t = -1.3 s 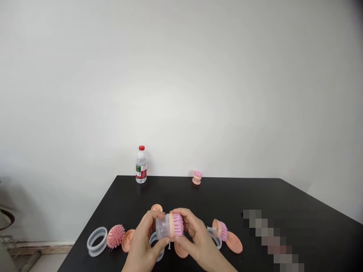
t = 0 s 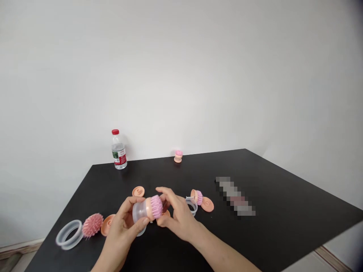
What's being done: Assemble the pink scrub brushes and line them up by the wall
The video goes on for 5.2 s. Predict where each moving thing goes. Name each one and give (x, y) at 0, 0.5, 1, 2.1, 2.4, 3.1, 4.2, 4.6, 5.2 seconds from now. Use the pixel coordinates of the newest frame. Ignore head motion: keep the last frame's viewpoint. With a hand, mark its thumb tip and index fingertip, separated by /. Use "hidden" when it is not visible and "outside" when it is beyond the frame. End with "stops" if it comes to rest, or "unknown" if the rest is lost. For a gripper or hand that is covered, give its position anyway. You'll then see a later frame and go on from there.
clear plastic brush body: (140, 212) (139, 213) (144, 223) (135, 199) (140, 205) (142, 211) (146, 208) (147, 208) (142, 210)
pink bristle brush head: (154, 208) (153, 208) (158, 216) (121, 205) (127, 212) (130, 211) (133, 212) (134, 210) (129, 209)
peach round brush cap: (138, 192) (138, 192) (138, 192) (149, 189) (152, 200) (153, 208) (154, 205) (156, 205) (151, 209)
left hand: (147, 213)/(143, 200) (148, 215)/(144, 203) (151, 224)/(146, 213) (129, 207)/(127, 195) (137, 216)/(136, 198) (138, 209)/(144, 205) (148, 219)/(141, 198) (146, 219)/(137, 197) (134, 206)/(138, 208)
right hand: (150, 226)/(153, 189) (151, 223)/(152, 190) (155, 206)/(150, 195) (148, 198)/(158, 193) (148, 214)/(152, 193) (156, 220)/(147, 201) (154, 209)/(148, 194) (154, 207)/(148, 197) (148, 218)/(147, 206)

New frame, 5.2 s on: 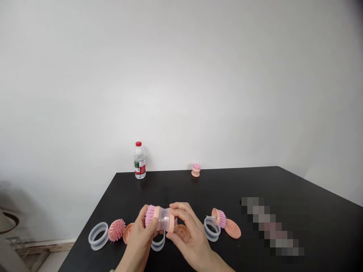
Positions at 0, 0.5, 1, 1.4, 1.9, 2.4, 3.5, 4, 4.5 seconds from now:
clear plastic brush body: (164, 219) (162, 218) (162, 221) (162, 221) (162, 223) (168, 223) (178, 202) (185, 175) (185, 170)
pink bristle brush head: (152, 216) (150, 215) (149, 218) (150, 219) (151, 221) (155, 222) (177, 194) (185, 171) (186, 166)
peach round brush cap: (172, 221) (172, 221) (171, 222) (170, 222) (170, 225) (175, 225) (179, 208) (184, 178) (185, 173)
left hand: (158, 214)/(160, 217) (155, 210)/(159, 213) (156, 211)/(157, 217) (158, 213)/(155, 221) (160, 215)/(155, 221) (166, 227)/(162, 214) (165, 219)/(155, 203) unknown
right hand: (169, 229)/(169, 215) (172, 228)/(170, 217) (168, 236)/(169, 213) (166, 240)/(168, 214) (167, 241)/(168, 215) (169, 236)/(172, 223) (178, 207)/(176, 196) (184, 171)/(187, 168) (183, 171)/(185, 167)

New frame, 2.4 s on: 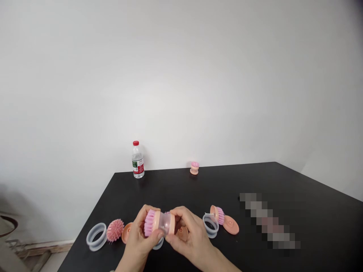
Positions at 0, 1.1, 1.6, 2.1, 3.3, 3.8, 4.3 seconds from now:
clear plastic brush body: (164, 223) (176, 201) (182, 173) (183, 168) (183, 171) stops
pink bristle brush head: (151, 223) (175, 193) (182, 168) (183, 164) (183, 167) stops
peach round brush cap: (172, 224) (176, 206) (183, 177) stops
clear plastic brush body: (158, 243) (158, 243) (158, 243) (158, 243) (160, 228) (160, 233) (161, 230)
pink bristle brush head: hidden (168, 219) (168, 219) (168, 219) (175, 221) (175, 229) (177, 229)
left hand: (163, 227)/(159, 214) (162, 219)/(152, 202) unknown
right hand: (166, 236)/(169, 222) (176, 206)/(174, 195) (182, 170)/(185, 166) (181, 170)/(183, 166) (170, 234)/(171, 208) (168, 251)/(171, 211) (170, 248)/(171, 215)

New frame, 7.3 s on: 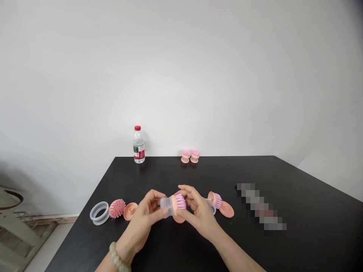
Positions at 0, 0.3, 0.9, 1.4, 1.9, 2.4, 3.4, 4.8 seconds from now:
clear plastic brush body: (167, 206) (167, 207) (165, 213) (162, 205) (167, 204) stops
pink bristle brush head: (179, 203) (178, 204) (171, 209) (153, 196) (155, 202) (154, 203) (156, 205) (167, 200)
peach round brush cap: (179, 218) (179, 218) (179, 218) (179, 214) (181, 200) (175, 205) (174, 210) hidden
left hand: (169, 206)/(166, 201) (165, 197)/(168, 205) (174, 220)/(174, 198) (165, 204)/(158, 191) (166, 205)/(162, 197) (169, 206)/(163, 201) (170, 211)/(160, 207) (168, 207)/(159, 189)
right hand: (178, 211)/(178, 188) (178, 212)/(177, 190) (173, 219)/(173, 191) (180, 222)/(167, 210) (179, 211)/(185, 204) (171, 216)/(174, 196) (178, 215)/(169, 209) (171, 215)/(169, 192)

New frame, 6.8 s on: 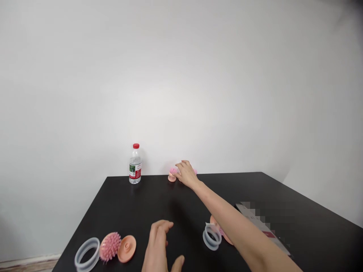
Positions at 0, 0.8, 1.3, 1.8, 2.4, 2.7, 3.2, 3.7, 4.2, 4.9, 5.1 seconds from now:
clear plastic brush body: (212, 236) (198, 242) (172, 239) (170, 233) (174, 238) (174, 240) (176, 249) (179, 248) (177, 247) (174, 255) (169, 251)
pink bristle brush head: (215, 222) (215, 222) (218, 226) (193, 223) (187, 234) (187, 238) (189, 246) (192, 244) (189, 241) (181, 246) (176, 239)
left hand: (175, 257)/(174, 226) (178, 262)/(178, 231) (174, 251)/(175, 237) (174, 241)/(170, 225) (180, 246)/(175, 228) (183, 247)/(177, 229) (183, 240)/(183, 243) (190, 251)/(186, 244) (192, 260)/(182, 239) (184, 259)/(184, 240) (180, 256)/(177, 238)
right hand: (173, 174)/(174, 168) (201, 258)/(192, 226) (222, 248)/(206, 215) (198, 239)/(188, 217) (191, 254)/(181, 224) (191, 256)/(184, 231) (195, 255)/(184, 240) (191, 256)/(189, 244) (188, 265)/(182, 225) (181, 267)/(177, 223) (201, 231)/(195, 212)

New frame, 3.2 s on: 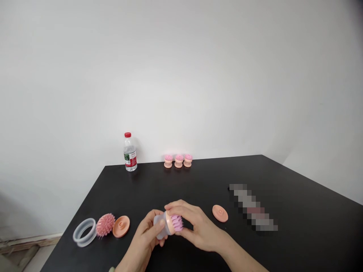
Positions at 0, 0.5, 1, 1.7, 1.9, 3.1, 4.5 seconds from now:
clear plastic brush body: (161, 226) (163, 225) (162, 224) (161, 230) (158, 227) (167, 219) (168, 217)
pink bristle brush head: (174, 223) (176, 222) (175, 219) (169, 223) (165, 218) (154, 220) (154, 222)
peach round brush cap: (220, 213) (220, 213) (220, 213) (220, 213) (215, 212) (181, 206) (176, 216)
left hand: (165, 218)/(168, 220) (171, 227)/(169, 221) (173, 234)/(167, 217) (169, 233)/(170, 218) (166, 231)/(164, 216) (169, 227)/(160, 210) (168, 224)/(165, 213)
right hand: (178, 230)/(167, 218) (174, 231)/(172, 221) (172, 238)/(167, 206) (167, 240)/(165, 204) (188, 210)/(184, 194) (182, 215)/(185, 203) (174, 236)/(170, 207)

